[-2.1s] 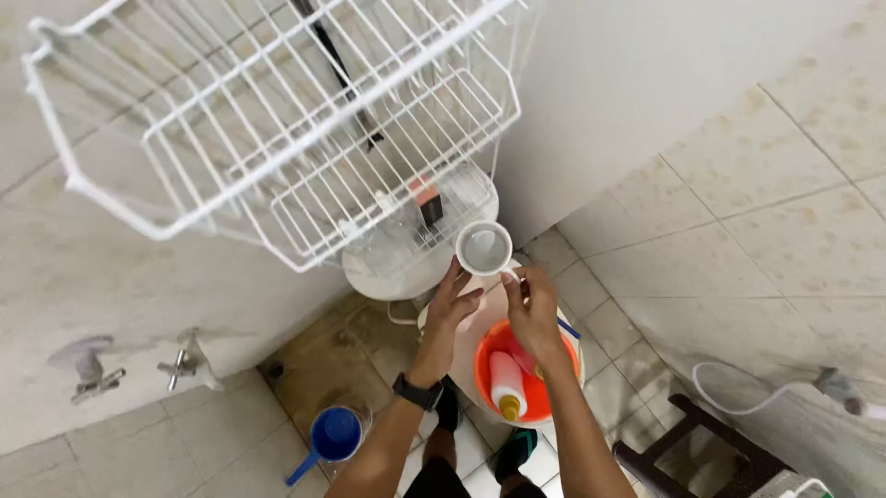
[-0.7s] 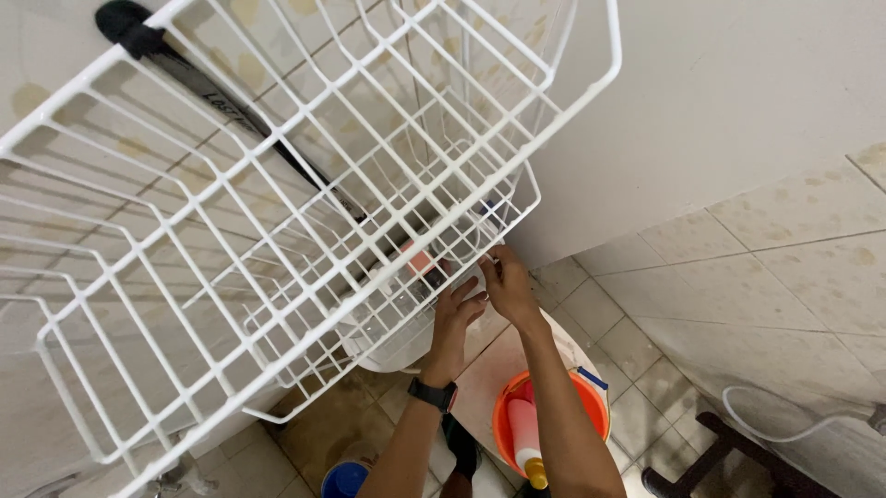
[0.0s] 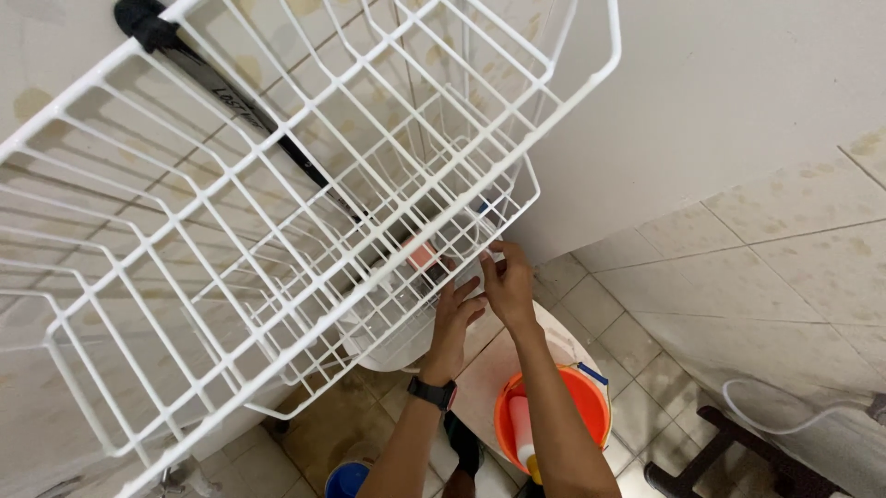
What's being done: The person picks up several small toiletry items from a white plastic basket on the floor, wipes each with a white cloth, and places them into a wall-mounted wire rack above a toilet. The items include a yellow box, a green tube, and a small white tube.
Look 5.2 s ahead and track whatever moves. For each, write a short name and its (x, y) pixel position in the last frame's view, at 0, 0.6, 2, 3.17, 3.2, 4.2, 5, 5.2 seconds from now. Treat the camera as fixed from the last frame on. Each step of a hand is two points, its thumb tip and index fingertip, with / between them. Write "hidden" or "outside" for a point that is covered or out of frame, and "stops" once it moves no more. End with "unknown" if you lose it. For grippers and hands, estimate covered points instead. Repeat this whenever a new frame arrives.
white mug: (473, 228) (475, 246) hidden hidden hidden hidden hidden hidden
left hand: (486, 296)/(451, 264) (496, 391)/(499, 378) outside outside outside outside outside outside
right hand: (481, 252)/(488, 247) (547, 402)/(539, 388) outside outside outside outside outside outside

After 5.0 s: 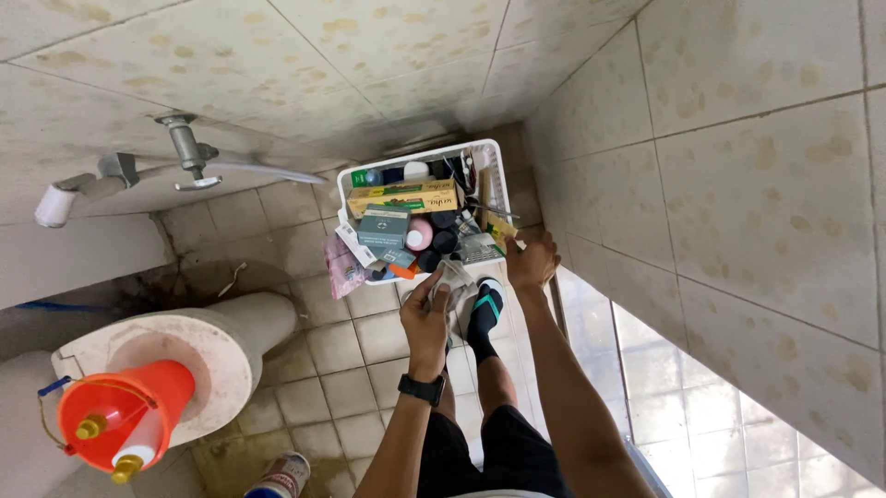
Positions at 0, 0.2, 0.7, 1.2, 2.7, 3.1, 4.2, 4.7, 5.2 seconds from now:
white wiping cloth: (454, 282) (451, 285) (446, 292) (441, 301) outside outside outside outside (384, 461)
yellow tube with black cap: (501, 230) (500, 232) (503, 230) (506, 261) (363, 475) (362, 455) (373, 467) (344, 384) (381, 398)
left hand: (445, 285)/(441, 268) (442, 290)/(437, 273) (436, 297)/(431, 278) (429, 307)/(433, 288) outside outside/(378, 464) outside (260, 453)/(314, 373) (316, 462)/(336, 432)
right hand: (510, 238)/(517, 240) (509, 242)/(508, 242) (501, 252)/(501, 255) (523, 293)/(523, 296) outside outside outside outside outside/(430, 481)

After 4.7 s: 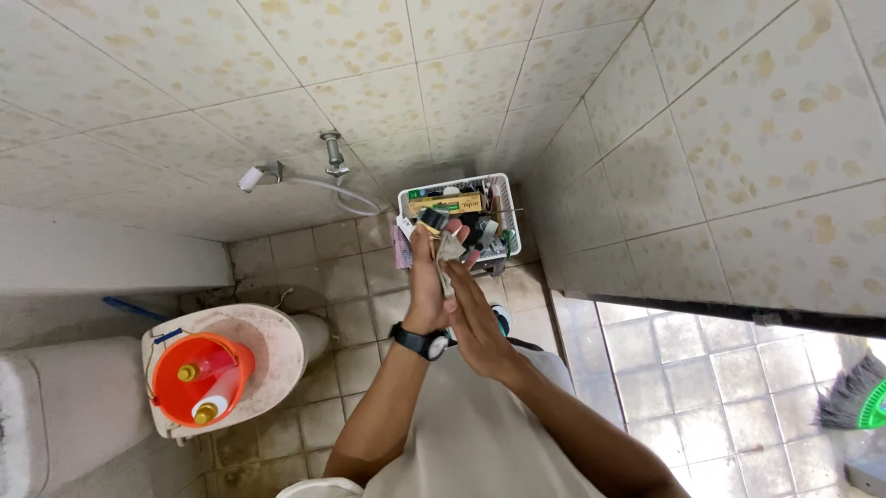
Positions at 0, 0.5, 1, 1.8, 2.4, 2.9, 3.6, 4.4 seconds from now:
white wiping cloth: (450, 256) (468, 256) (468, 251) (508, 241) (507, 232) (502, 245) (480, 270) (482, 266)
yellow tube with black cap: (438, 246) (457, 252) (478, 301) (482, 283) (488, 289) (473, 281) (462, 249) (444, 231)
left hand: (423, 224)/(433, 219) (448, 227)/(451, 228) (494, 282)/(492, 262) (479, 263)/(478, 249) (496, 253)/(497, 261) (473, 242)/(477, 253) (465, 223)/(470, 229) (435, 209)/(487, 222)
right hand: (446, 295)/(446, 260) (477, 289)/(486, 289) (485, 249)/(470, 242) (505, 243)/(510, 238) (499, 222)/(496, 221) (488, 236)/(499, 227) (459, 265)/(472, 249) (451, 287)/(435, 263)

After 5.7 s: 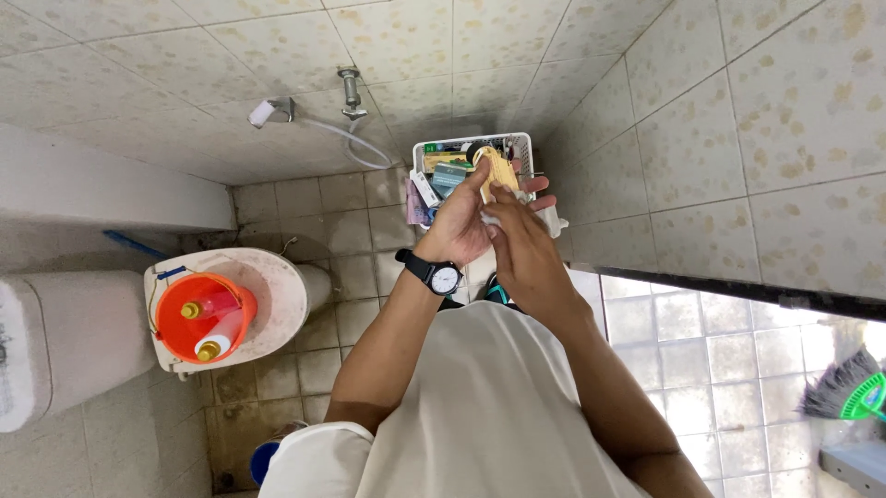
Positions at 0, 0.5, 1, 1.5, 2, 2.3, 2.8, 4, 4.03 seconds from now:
white wiping cloth: (523, 219) (518, 219) (517, 207) (513, 216) (510, 204) (511, 208) (512, 192) (511, 194) (507, 199)
left hand: (487, 135)/(531, 170) (493, 148)/(545, 182) (501, 159)/(533, 172) (489, 139)/(536, 171) (500, 139)/(539, 168) (495, 148)/(535, 175) (496, 161)/(536, 179) (495, 143)/(550, 163) (492, 140)/(546, 163)
right hand: (491, 227)/(482, 208) (480, 233)/(484, 213) (501, 219)/(492, 194) (496, 234)/(476, 208) (503, 219)/(486, 192) (506, 231)/(486, 206) (508, 200)/(498, 178) (512, 221)/(492, 192) (507, 226)/(485, 196)

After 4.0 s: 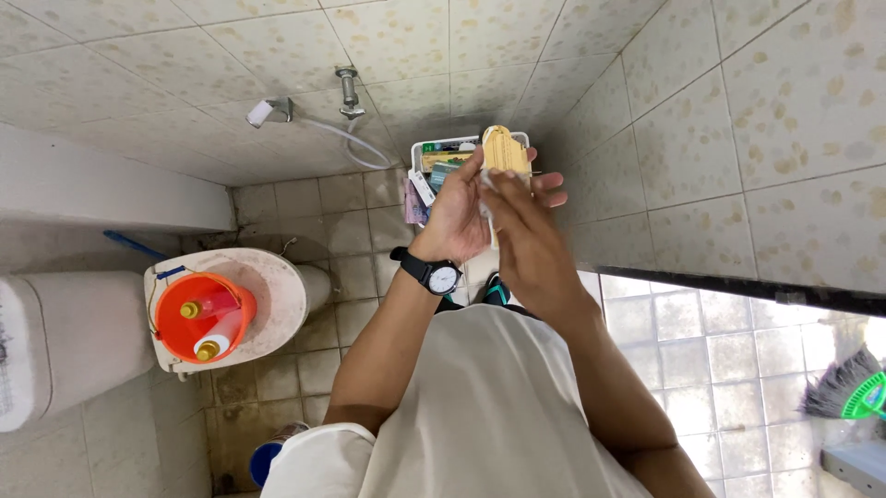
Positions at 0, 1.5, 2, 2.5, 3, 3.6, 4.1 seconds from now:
white wiping cloth: (501, 194) (494, 219) (498, 214) (487, 200) (503, 176) (495, 173) (498, 192)
left hand: (486, 136)/(539, 158) (485, 139)/(541, 159) (487, 146)/(543, 160) (481, 142)/(516, 169) (487, 147)/(523, 170) (485, 141)/(523, 151) (486, 147)/(535, 155)
right hand: (501, 221)/(479, 191) (503, 233)/(477, 205) (506, 230)/(479, 201) (489, 223)/(467, 190) (502, 198)/(488, 164) (497, 198)/(478, 161) (504, 209)/(483, 176)

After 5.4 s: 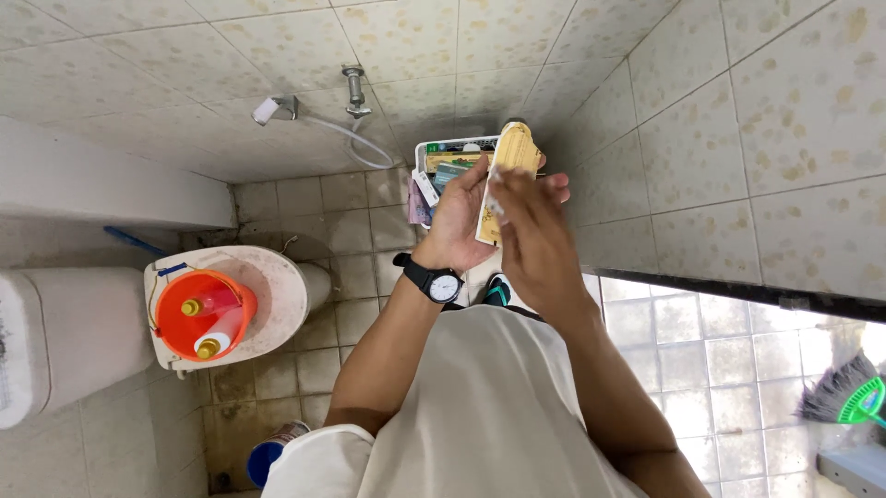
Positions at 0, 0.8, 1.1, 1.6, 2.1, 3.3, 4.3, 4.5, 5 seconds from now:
white wiping cloth: (503, 196) (520, 176) (496, 190) (516, 182) (499, 220) (502, 207) (470, 211) (487, 195) (475, 219)
yellow tube with black cap: (507, 181) (508, 191) (509, 180) (507, 189) (504, 182) (493, 188) (469, 193) (478, 207) (471, 186)
left hand: (494, 145)/(533, 165) (499, 164)/(533, 170) (487, 161)/(522, 169) (496, 148)/(530, 164) (493, 139)/(531, 166) (477, 153)/(531, 174) (443, 151)/(486, 143) (463, 151)/(499, 147) (444, 132)/(515, 147)
right hand: (506, 218)/(489, 182) (522, 191)/(510, 163) (494, 207)/(483, 182) (517, 202)/(499, 177) (506, 235)/(481, 212) (512, 213)/(492, 185) (474, 219)/(461, 188) (484, 190)/(484, 174) (468, 232)/(456, 209)

